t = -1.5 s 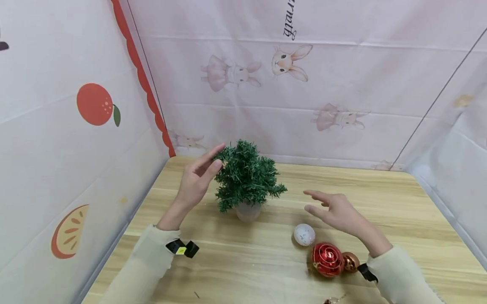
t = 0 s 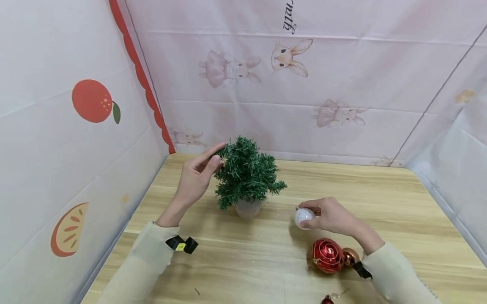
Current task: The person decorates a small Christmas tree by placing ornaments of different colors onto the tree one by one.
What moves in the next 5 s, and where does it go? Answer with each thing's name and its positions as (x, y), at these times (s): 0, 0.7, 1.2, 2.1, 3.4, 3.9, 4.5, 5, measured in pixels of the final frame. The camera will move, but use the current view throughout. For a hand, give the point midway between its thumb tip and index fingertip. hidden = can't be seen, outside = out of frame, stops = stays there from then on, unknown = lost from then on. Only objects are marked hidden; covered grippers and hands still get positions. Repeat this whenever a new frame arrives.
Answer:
small green potted Christmas tree: (247, 175) (247, 175) (246, 176) (243, 176) (238, 170) stops
white ball ornament: (305, 218) (303, 203) (297, 196) (284, 189) (269, 187) (267, 191) (267, 192) (262, 197)
left hand: (219, 152) (219, 151) (219, 151) (217, 152) (244, 172) (252, 178) (248, 175) (245, 171)
right hand: (296, 216) (295, 203) (291, 197) (278, 190) (265, 189) (262, 194) (262, 195) (258, 198)

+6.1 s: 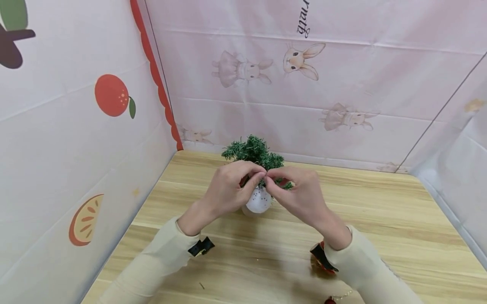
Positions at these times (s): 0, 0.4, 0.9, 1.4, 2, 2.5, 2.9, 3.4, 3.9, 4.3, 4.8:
white ball ornament: (259, 199) (265, 194) (256, 189) (255, 194) (259, 195) (260, 197) (229, 181) stops
left hand: (261, 176) (259, 174) (256, 165) (255, 171) (257, 171) (251, 161) (254, 154) (254, 153) (253, 153) (248, 151) (242, 148)
right hand: (263, 179) (266, 173) (267, 166) (263, 170) (262, 170) (269, 169) (278, 170) (289, 170) (294, 172) (303, 179) (314, 197)

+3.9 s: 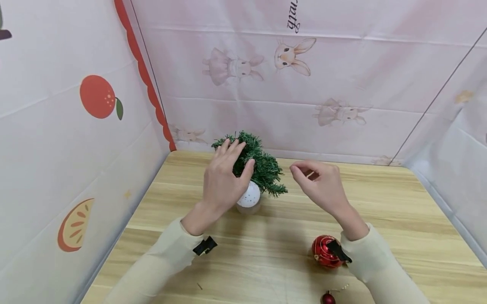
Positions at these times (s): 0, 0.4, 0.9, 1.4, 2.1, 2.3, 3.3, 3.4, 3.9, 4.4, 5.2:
small green potted Christmas tree: (253, 166) (251, 169) (248, 170) (247, 169) (247, 169) (247, 168) (249, 168) (249, 168) (248, 167) (248, 168) (245, 172)
large red ornament with gold swirls: (326, 252) (326, 252) (326, 252) (326, 252) (324, 252) (324, 252) (322, 240) (320, 236) (311, 215) (298, 208) (275, 213)
left hand: (246, 152) (241, 150) (235, 147) (232, 145) (230, 144) (230, 144) (231, 143) (231, 143) (231, 143) (231, 144) (229, 148)
right hand: (288, 170) (297, 176) (309, 194) (309, 223) (314, 241) (314, 244) (313, 237) (312, 232) (306, 210) (297, 197) (280, 183)

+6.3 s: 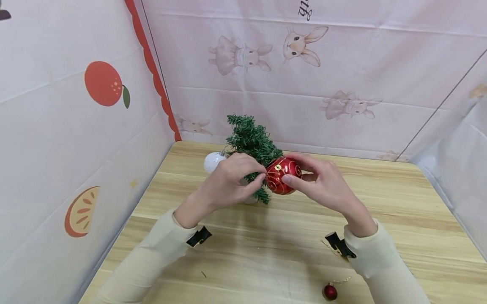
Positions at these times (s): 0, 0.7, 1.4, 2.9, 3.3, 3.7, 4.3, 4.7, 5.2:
large red ornament with gold swirls: (283, 176) (277, 190) (276, 195) (264, 194) (260, 197) (264, 192) (266, 190) (265, 188) (262, 192)
left hand: (262, 175) (262, 168) (267, 170) (257, 171) (255, 171) (252, 164) (252, 156) (252, 155) (253, 161)
right hand: (280, 168) (272, 182) (270, 185) (262, 177) (262, 177) (262, 165) (262, 157) (262, 157) (258, 164)

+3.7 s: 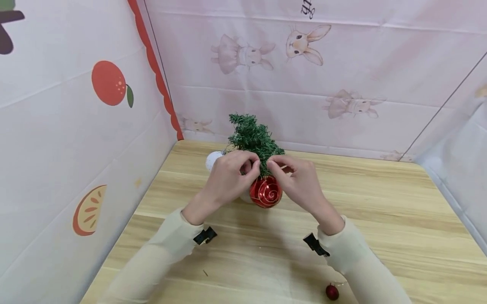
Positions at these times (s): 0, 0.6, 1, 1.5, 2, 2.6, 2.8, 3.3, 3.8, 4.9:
left hand: (253, 163) (254, 155) (254, 154) (254, 160) (255, 160) (257, 146) (257, 145) (258, 147) (252, 151) (236, 145)
right hand: (264, 164) (264, 156) (264, 156) (260, 163) (260, 163) (263, 164) (267, 163) (273, 162) (286, 166) (312, 178)

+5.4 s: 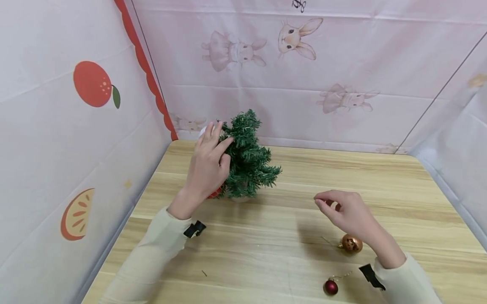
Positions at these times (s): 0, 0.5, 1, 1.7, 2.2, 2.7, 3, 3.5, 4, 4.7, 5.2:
small copper ball ornament: (352, 244) (352, 244) (352, 244) (355, 243) (352, 240) (342, 219) (327, 202) (305, 178) (291, 168) (283, 167) (270, 180)
left hand: (225, 143) (223, 143) (222, 141) (222, 140) (222, 141) (222, 141) (225, 141) (225, 142) (244, 158) (258, 172) (257, 168)
right hand: (313, 201) (332, 212) (348, 224) (351, 239) (349, 241) (338, 220) (323, 205) (301, 182) (288, 171) (278, 170) (267, 181)

